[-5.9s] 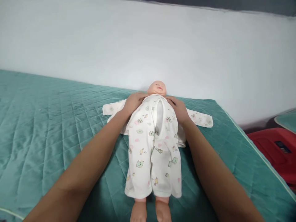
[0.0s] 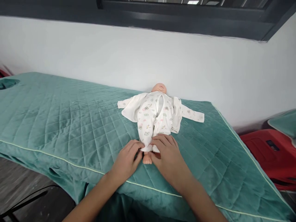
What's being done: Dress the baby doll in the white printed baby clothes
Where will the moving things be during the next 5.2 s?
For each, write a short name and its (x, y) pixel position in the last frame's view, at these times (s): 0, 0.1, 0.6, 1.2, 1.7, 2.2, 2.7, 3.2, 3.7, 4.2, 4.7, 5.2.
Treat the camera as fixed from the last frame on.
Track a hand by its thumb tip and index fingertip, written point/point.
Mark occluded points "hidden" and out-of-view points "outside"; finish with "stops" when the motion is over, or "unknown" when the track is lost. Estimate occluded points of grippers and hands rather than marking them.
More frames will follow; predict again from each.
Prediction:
white printed baby pants: (155, 120) (155, 121) (155, 122) (153, 126) (153, 125) (155, 123) (155, 122) (156, 129) (155, 128) (155, 126) (156, 129) (156, 129)
left hand: (141, 150)/(145, 148) (143, 150)/(145, 149) (142, 153)/(146, 154) (131, 159)/(133, 158) (141, 159)/(146, 153) (162, 153)/(162, 151) (154, 150)/(157, 150) (152, 161)/(155, 164) (133, 167)/(142, 157) (135, 160)/(138, 160) (126, 148)/(131, 144) (144, 128)/(148, 122)
right hand: (152, 150)/(150, 146) (151, 150)/(149, 147) (151, 148)/(152, 150) (155, 160)/(155, 166) (171, 158)/(168, 152) (170, 152)/(167, 152) (164, 154)/(164, 154) (176, 170)/(177, 176) (166, 171)/(164, 160) (151, 161)/(146, 161) (171, 155)/(164, 149) (168, 130)/(164, 126)

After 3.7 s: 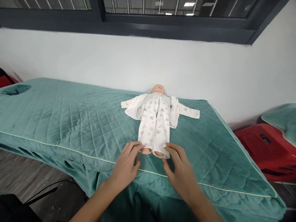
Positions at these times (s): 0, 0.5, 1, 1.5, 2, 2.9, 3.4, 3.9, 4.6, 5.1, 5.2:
left hand: (138, 155)/(145, 147) (140, 149)/(142, 149) (131, 141)/(135, 138) (146, 125)/(150, 120) (148, 124)/(150, 120) (143, 126)/(148, 126) (141, 121)/(146, 118) (133, 116)/(127, 113) (128, 113)/(128, 113) (123, 108)/(123, 113) (120, 108)/(121, 113)
right hand: (165, 157)/(163, 148) (152, 150)/(148, 150) (169, 144)/(163, 139) (167, 126)/(163, 122) (166, 124)/(163, 121) (171, 123)/(169, 122) (179, 123)/(178, 121) unknown

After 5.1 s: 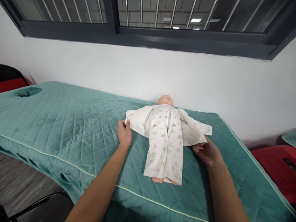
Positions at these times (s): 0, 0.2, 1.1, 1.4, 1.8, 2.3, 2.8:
left hand: (128, 119)/(128, 124) (125, 119)/(126, 124) (125, 120)/(125, 123) (126, 120)/(126, 124) (126, 119)/(127, 124) (130, 119)/(129, 124) (145, 121)/(145, 125)
right hand: (197, 134)/(201, 134) (202, 135)/(204, 132) (205, 133)/(205, 126) (200, 129)/(199, 125) (170, 136)/(173, 141) (176, 114)/(175, 111) (167, 111)/(166, 108)

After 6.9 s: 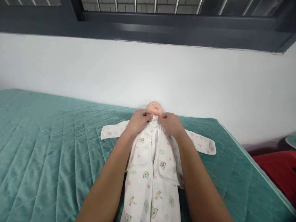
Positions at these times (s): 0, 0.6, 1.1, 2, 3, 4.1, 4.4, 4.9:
left hand: (153, 116)/(154, 117) (153, 116)/(155, 115) (155, 114)/(155, 114) (151, 118)/(159, 118) (149, 117)/(155, 117) (151, 127)/(150, 127) (151, 126)/(152, 127) (155, 125)/(155, 128)
right hand: (160, 118)/(163, 122) (157, 115)/(155, 116) (153, 118)/(153, 116) (160, 118)/(157, 118) (159, 123)/(153, 119) (160, 135)/(156, 129) (153, 129)/(155, 130) (159, 126)/(157, 127)

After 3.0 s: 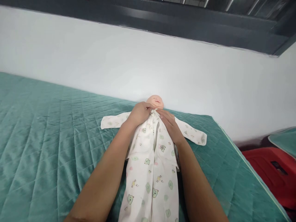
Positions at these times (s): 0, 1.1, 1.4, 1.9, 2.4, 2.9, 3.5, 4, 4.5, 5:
left hand: (151, 109)/(156, 110) (154, 119)/(153, 118) (154, 118)/(154, 118) (158, 116)/(157, 119) (157, 117)/(157, 119) (157, 119)/(157, 121) (155, 119)/(157, 118) (156, 119)/(160, 117) (154, 121)/(158, 115) (154, 118)/(159, 117)
right hand: (161, 115)/(155, 111) (162, 126)/(158, 120) (155, 120)/(157, 121) (162, 118)/(159, 118) (161, 119)/(159, 118) (155, 122)/(158, 119) (153, 124)/(157, 117) stops

